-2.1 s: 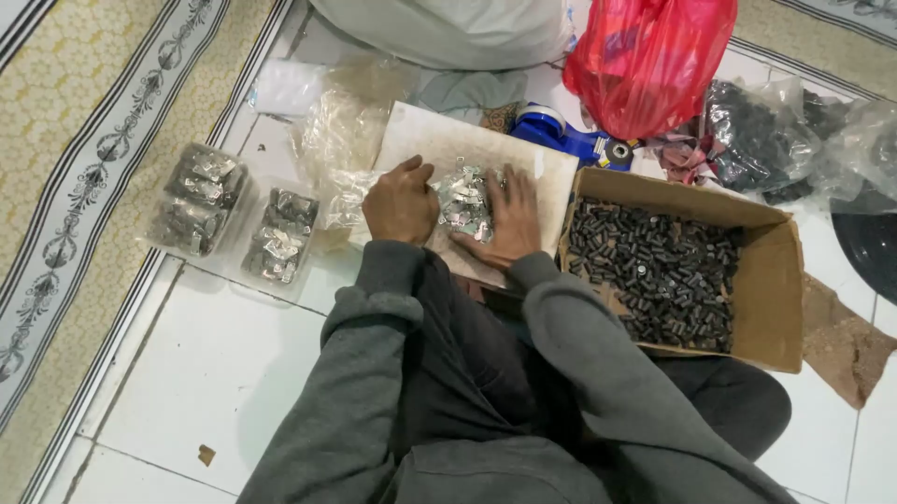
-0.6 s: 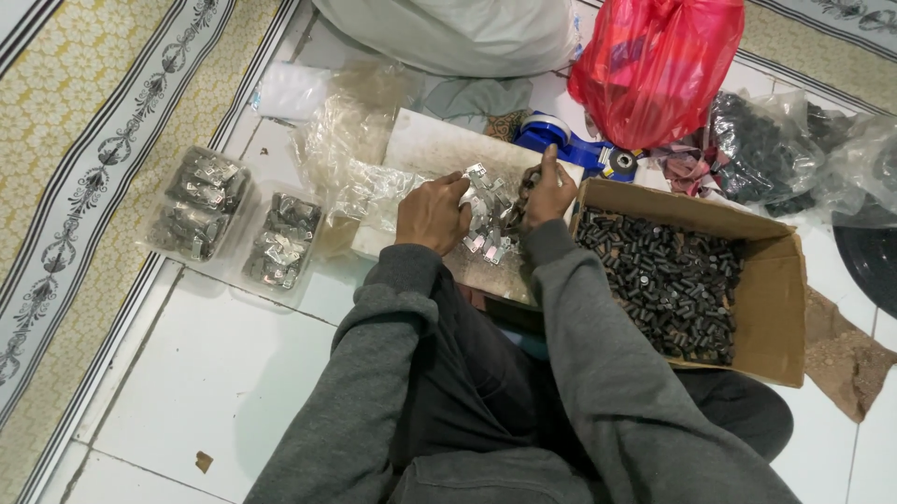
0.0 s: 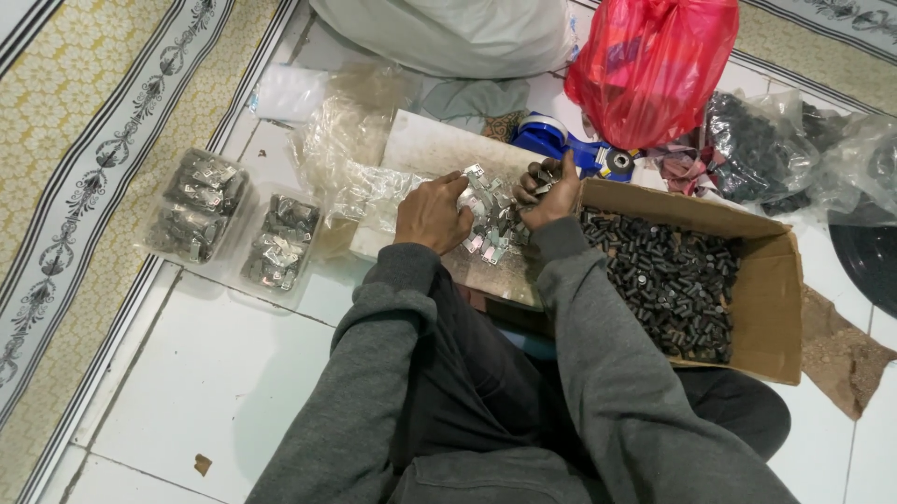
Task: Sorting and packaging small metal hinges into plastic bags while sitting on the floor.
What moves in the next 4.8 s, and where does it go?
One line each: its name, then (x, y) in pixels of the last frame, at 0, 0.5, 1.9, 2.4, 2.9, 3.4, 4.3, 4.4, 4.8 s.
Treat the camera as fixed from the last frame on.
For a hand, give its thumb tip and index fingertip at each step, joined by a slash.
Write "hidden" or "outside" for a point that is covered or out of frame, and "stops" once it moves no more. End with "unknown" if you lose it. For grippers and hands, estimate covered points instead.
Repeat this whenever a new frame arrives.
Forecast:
bunch of small metal hinges: (541, 179) (489, 186) (470, 194) (481, 210) (475, 199) (483, 203) (528, 192) (530, 191) (536, 184)
left hand: (463, 211)/(467, 185) (463, 211)/(465, 182) (465, 214)/(462, 178) (457, 202)/(458, 169) (450, 193)/(453, 155) (458, 207)/(464, 165) (464, 207)/(470, 169) stops
right hand: (570, 150)/(548, 167) (512, 149)/(498, 171) (507, 177)/(498, 132) (541, 169)/(526, 120) (459, 230)/(486, 174) (487, 195)/(489, 188) (559, 152)/(537, 177) (565, 160)/(539, 178) (549, 148)/(543, 169)

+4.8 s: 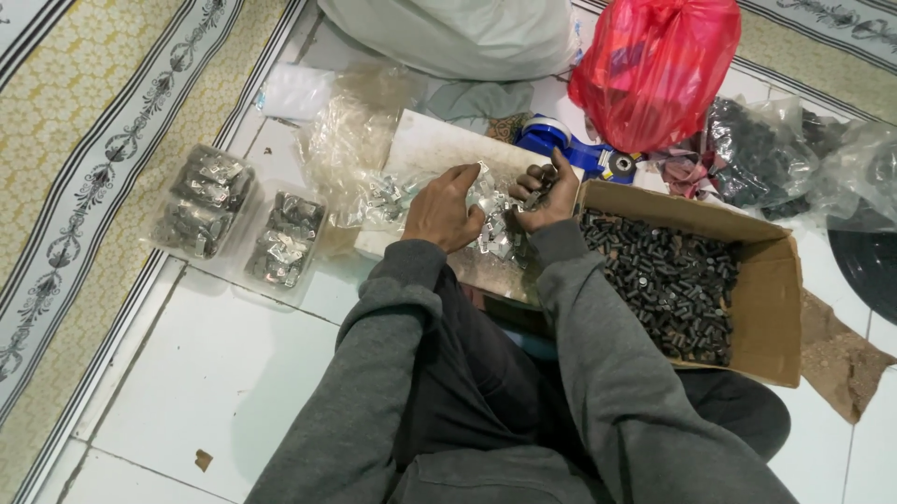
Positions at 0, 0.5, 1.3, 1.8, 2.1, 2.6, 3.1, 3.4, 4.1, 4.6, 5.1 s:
clear plastic bag: (384, 197) (386, 198) (387, 196) (387, 196) (388, 194) (388, 192) (350, 125) (369, 141) (411, 192) stops
bunch of small metal hinges: (540, 185) (504, 168) (501, 167) (500, 166) (499, 167) (486, 209) (486, 209) (476, 208) (497, 211) (503, 208) (528, 193)
left hand: (473, 209)/(479, 168) (474, 205)/(476, 163) (478, 205)/(478, 163) (475, 206)/(477, 164) (478, 206)/(479, 165) (468, 200)/(474, 159) (311, 58)/(343, 29) (376, 111)/(384, 55) (484, 187)/(500, 164) (487, 184)/(496, 157) (490, 186)/(503, 163)
right hand: (553, 149)/(547, 170) (519, 140)/(520, 155) (507, 156)/(495, 147) (536, 127)/(493, 151) (534, 143)/(489, 144) (567, 135)/(523, 94) (552, 181)/(558, 171) (461, 246)/(521, 190) (469, 213)/(491, 199) (489, 189)/(498, 192) (540, 173)/(533, 184)

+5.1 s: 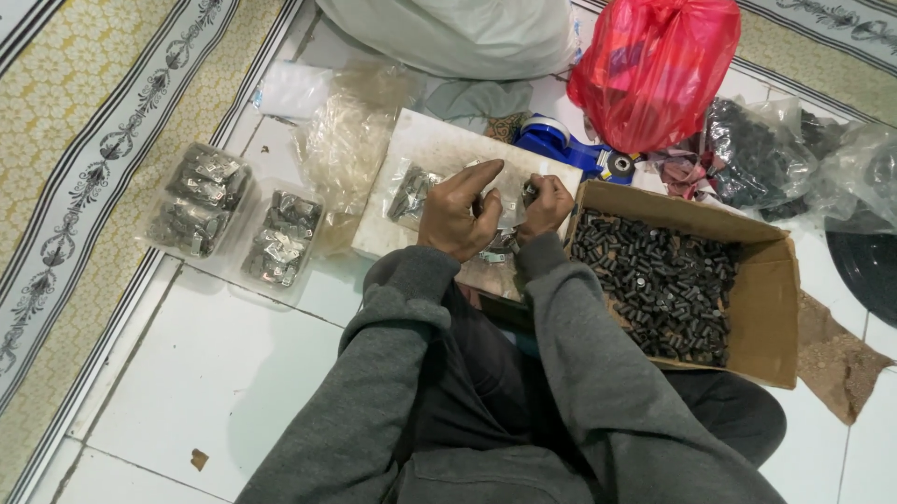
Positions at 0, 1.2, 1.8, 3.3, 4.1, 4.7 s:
clear plastic bag: (411, 196) (416, 196) (417, 198) (419, 198) (420, 198) (444, 139)
bunch of small metal hinges: (528, 196) (565, 189) (565, 174) (538, 183) (536, 183) (480, 217)
left hand: (490, 190)/(504, 168) (500, 209)/(513, 177) (508, 212)/(514, 173) (511, 216)/(518, 173) (511, 216)/(517, 175) (426, 122)/(448, 101)
right hand: (541, 176)/(534, 187) (581, 166)/(574, 181) (587, 133)/(578, 150) (557, 151)/(545, 169) (558, 170)/(545, 163) (478, 127)/(476, 148)

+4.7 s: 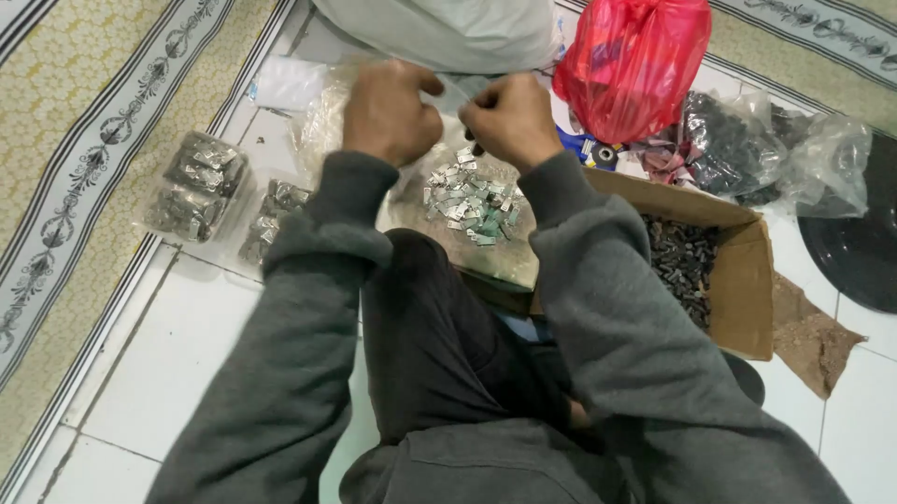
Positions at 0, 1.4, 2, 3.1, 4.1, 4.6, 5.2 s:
clear plastic bag: (437, 126) (471, 153) (488, 169) (397, 186) stops
bunch of small metal hinges: (472, 200) (472, 206) (479, 210) (516, 186) (516, 154) (520, 152) (512, 152)
left hand: (419, 110)/(440, 90) (456, 154)/(474, 131) (474, 163)/(485, 142) (481, 168)/(492, 147) (492, 188)/(493, 150) stops
right hand: (469, 114)/(467, 134) (461, 198)/(478, 202) (479, 193)/(486, 195) (530, 155)/(522, 180) (539, 125)/(526, 154) (547, 115)/(515, 142) (538, 121)/(500, 126)

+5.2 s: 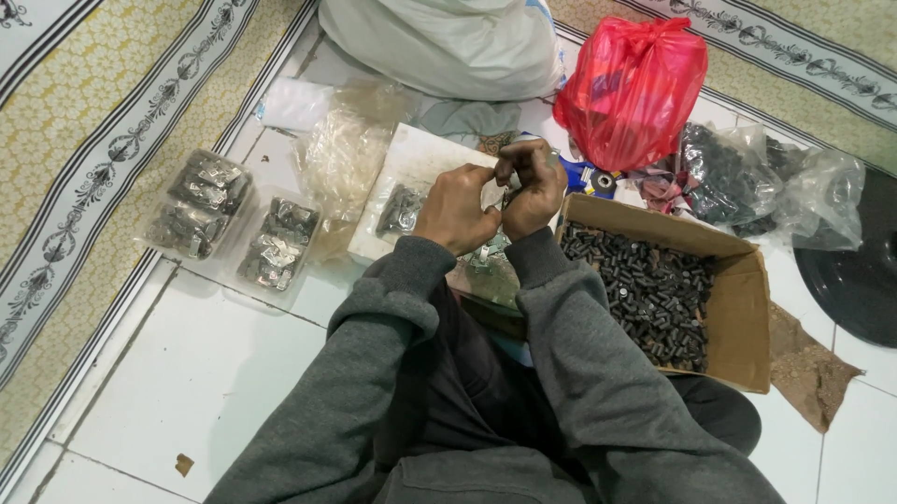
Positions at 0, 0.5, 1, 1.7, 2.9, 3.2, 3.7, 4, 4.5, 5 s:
bunch of small metal hinges: (513, 182) (512, 183) (511, 183) (479, 249) (479, 249) (475, 232) (486, 239) (494, 238) (496, 233) (486, 227)
left hand: (492, 211)/(494, 176) (490, 211)/(495, 179) (491, 208)/(494, 177) (495, 214)/(495, 180) (455, 174)/(464, 155) (431, 167)/(442, 141) (452, 188)/(465, 162) (463, 194)/(475, 169) (473, 195)/(484, 174) (477, 198)/(486, 176)
right hand: (539, 151)/(502, 154) (553, 147)/(515, 163) (555, 150)/(513, 156) (556, 131)/(515, 140) (496, 209)/(513, 175) (500, 245)/(534, 209) (509, 235)/(522, 229) (552, 241)/(567, 231) (467, 255)/(515, 203) (442, 232)/(460, 202)

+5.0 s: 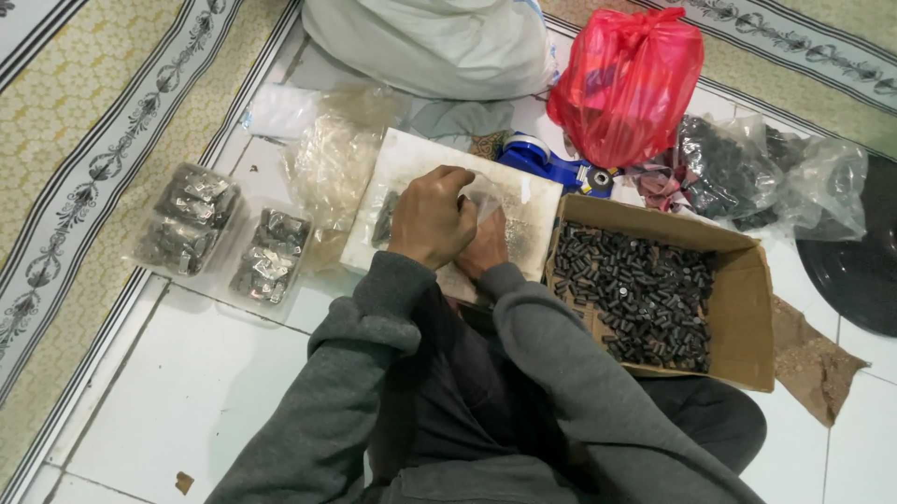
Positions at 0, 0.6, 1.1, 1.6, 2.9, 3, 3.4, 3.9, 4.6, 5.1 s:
bunch of small metal hinges: (476, 227) (481, 228) (495, 213) (512, 202) (516, 182) (515, 183) (511, 189) (510, 190) (502, 192) (479, 273)
left hand: (463, 200)/(472, 176) (471, 201)/(480, 180) (471, 201)/(482, 180) (472, 204)/(484, 184) (483, 213)/(487, 179) stops
right hand: (433, 232)/(450, 201) (459, 221)/(470, 215) (505, 174)/(496, 197) (528, 177)/(512, 191) (527, 156)/(516, 166) (526, 164)/(515, 166) (520, 171)/(508, 156) (572, 149)/(515, 172) (547, 174)/(515, 151) (547, 184)/(518, 143)

